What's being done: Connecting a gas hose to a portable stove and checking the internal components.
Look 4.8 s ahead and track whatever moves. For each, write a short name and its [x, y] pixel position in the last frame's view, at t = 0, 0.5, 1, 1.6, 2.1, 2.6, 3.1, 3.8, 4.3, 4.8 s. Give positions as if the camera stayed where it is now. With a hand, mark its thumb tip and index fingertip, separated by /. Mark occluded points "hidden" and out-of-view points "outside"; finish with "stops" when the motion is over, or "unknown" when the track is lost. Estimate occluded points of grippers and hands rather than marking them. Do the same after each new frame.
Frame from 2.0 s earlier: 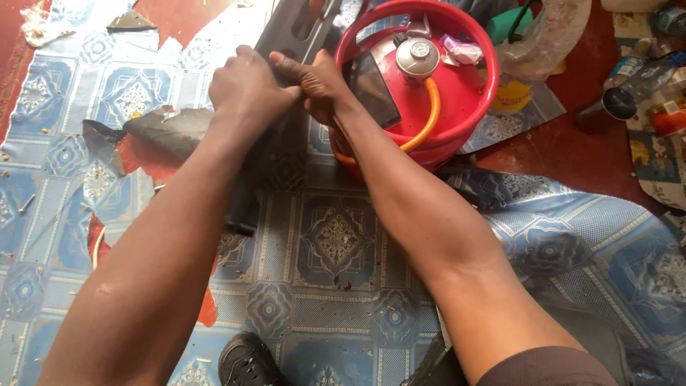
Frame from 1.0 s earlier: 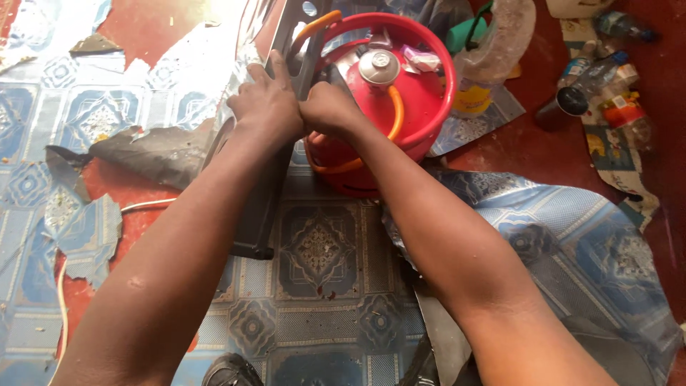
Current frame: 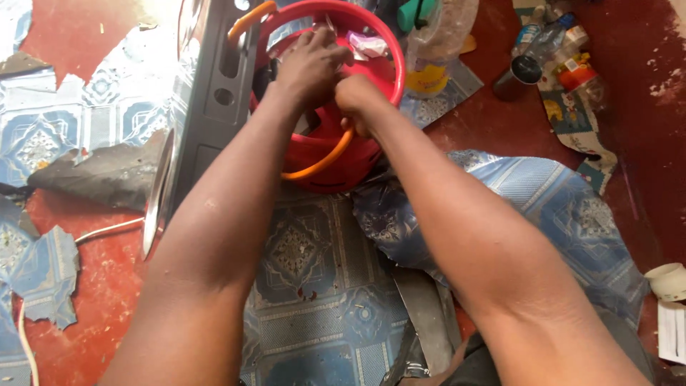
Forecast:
orange gas hose: [327, 162] [329, 164] [328, 166] [339, 180] [349, 188] [353, 192] [349, 189] [352, 191] [342, 189] [356, 191]
left hand: [339, 75]/[347, 58] [338, 65]/[345, 60] [342, 74]/[343, 60] [341, 81]/[347, 63] [342, 78]/[352, 69] [346, 75]/[353, 67] [345, 83]/[352, 73] [347, 80]/[351, 68] [342, 83]/[354, 62] [341, 92]/[351, 73]
right hand: [340, 91]/[324, 87] [342, 91]/[330, 92] [344, 96]/[332, 99] [345, 101]/[336, 104] [339, 85]/[342, 106] [349, 102]/[353, 93] [341, 86]/[340, 106] [345, 97]/[346, 98] [337, 87]/[335, 109] [343, 109]/[345, 117]

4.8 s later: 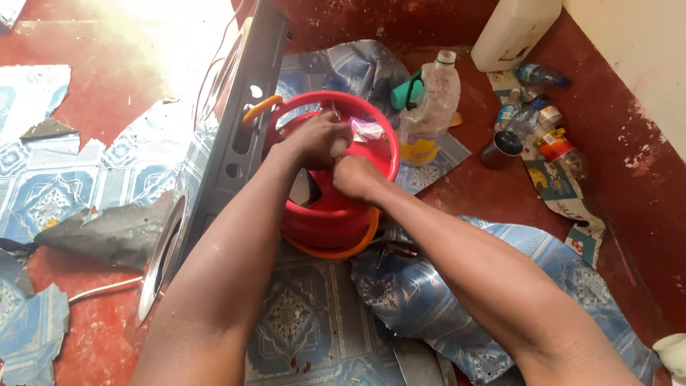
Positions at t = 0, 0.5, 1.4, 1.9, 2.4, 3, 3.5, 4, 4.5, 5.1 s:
orange gas hose: [349, 252] [347, 253] [352, 253] [341, 257] [331, 255] [310, 243] [306, 263] [330, 258] [333, 256] [321, 259]
left hand: [338, 158]/[347, 142] [340, 153]/[344, 141] [336, 164]/[347, 147] [329, 175]/[345, 145] [337, 169]/[344, 150] [354, 145]/[341, 145] [347, 122]/[329, 135] [349, 127]/[334, 141] [346, 127]/[332, 140] [351, 124]/[334, 141]
right hand: [340, 172]/[342, 179] [342, 161]/[343, 170] [346, 179]/[347, 174] [347, 169]/[353, 176] [344, 185]/[352, 176] [327, 176]/[338, 159] [342, 168]/[342, 176] [344, 177]/[343, 182] stops

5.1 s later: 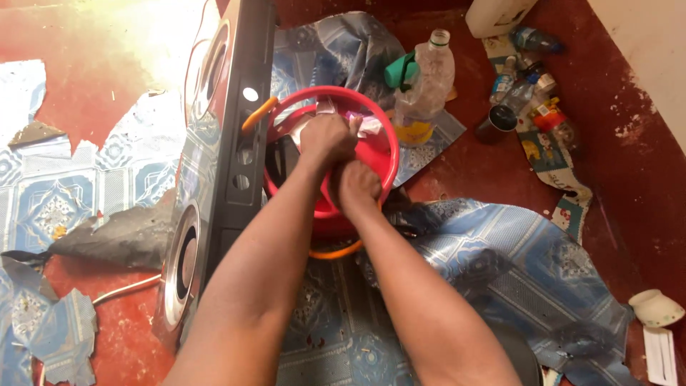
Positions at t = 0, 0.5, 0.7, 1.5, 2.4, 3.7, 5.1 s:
right hand: [340, 176]/[347, 178] [341, 176]/[343, 166] [349, 166]/[349, 173] [343, 166]/[353, 169] [347, 174]/[348, 167] [340, 177]/[346, 163] [359, 173]/[358, 168]

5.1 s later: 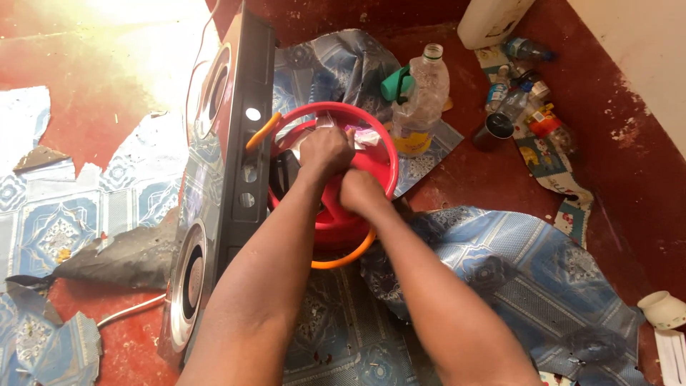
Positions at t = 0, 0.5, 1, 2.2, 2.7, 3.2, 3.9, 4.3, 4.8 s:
black two-burner gas stove: [222, 180] [222, 180] [222, 180] [197, 202] [191, 210] [135, 176] [120, 172] [117, 167] [116, 157]
orange gas hose: [341, 262] [340, 265] [334, 330] [284, 314] [275, 313] [254, 243] [223, 222] [195, 210] [156, 126]
left hand: [353, 131]/[337, 145] [354, 130]/[341, 142] [356, 131]/[343, 142] [246, 201]/[201, 164] [233, 219]/[203, 183] [157, 181]/[128, 174] [143, 185]/[115, 151] [122, 192]/[126, 178] [127, 197]/[126, 189]
right hand: [351, 185]/[350, 179] [354, 191]/[357, 178] [353, 188]/[355, 178] [241, 180]/[241, 178] [202, 180]/[200, 193] [153, 175]/[162, 162] [122, 164]/[121, 153] [119, 162]/[117, 153] [99, 172]/[94, 169]

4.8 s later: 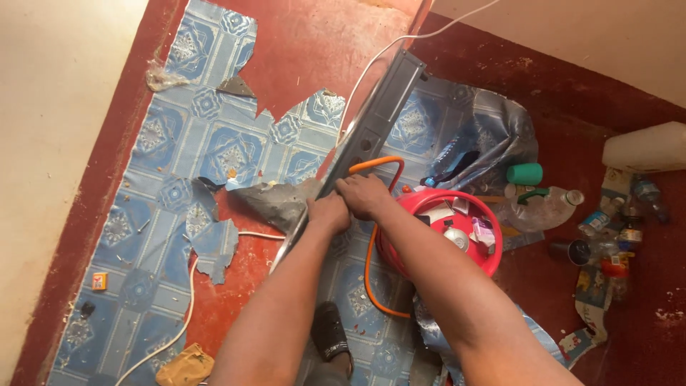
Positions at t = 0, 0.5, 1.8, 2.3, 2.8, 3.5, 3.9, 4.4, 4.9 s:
black two-burner gas stove: [345, 172] [339, 165] outside outside outside outside outside outside outside
orange gas hose: [392, 184] [393, 178] outside outside outside outside outside outside outside
left hand: [347, 211]/[342, 197] [340, 207]/[333, 186] [328, 30]/[300, 20] outside outside outside outside outside outside
right hand: [346, 195]/[341, 188] [341, 185]/[340, 183] [317, 24]/[302, 4] outside outside outside outside outside outside

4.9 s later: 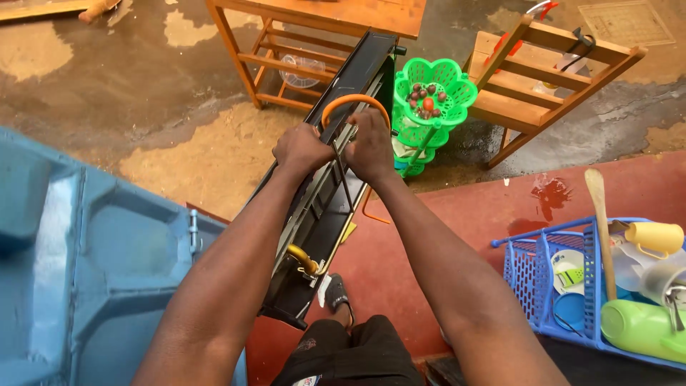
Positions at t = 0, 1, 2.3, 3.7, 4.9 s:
black two-burner gas stove: [324, 182] [312, 61] outside outside outside
orange gas hose: [386, 118] [389, 11] outside outside outside
left hand: [329, 150]/[318, 149] [324, 12]/[317, 8] outside outside outside
right hand: [353, 142]/[348, 120] [340, 45]/[330, 64] outside outside outside

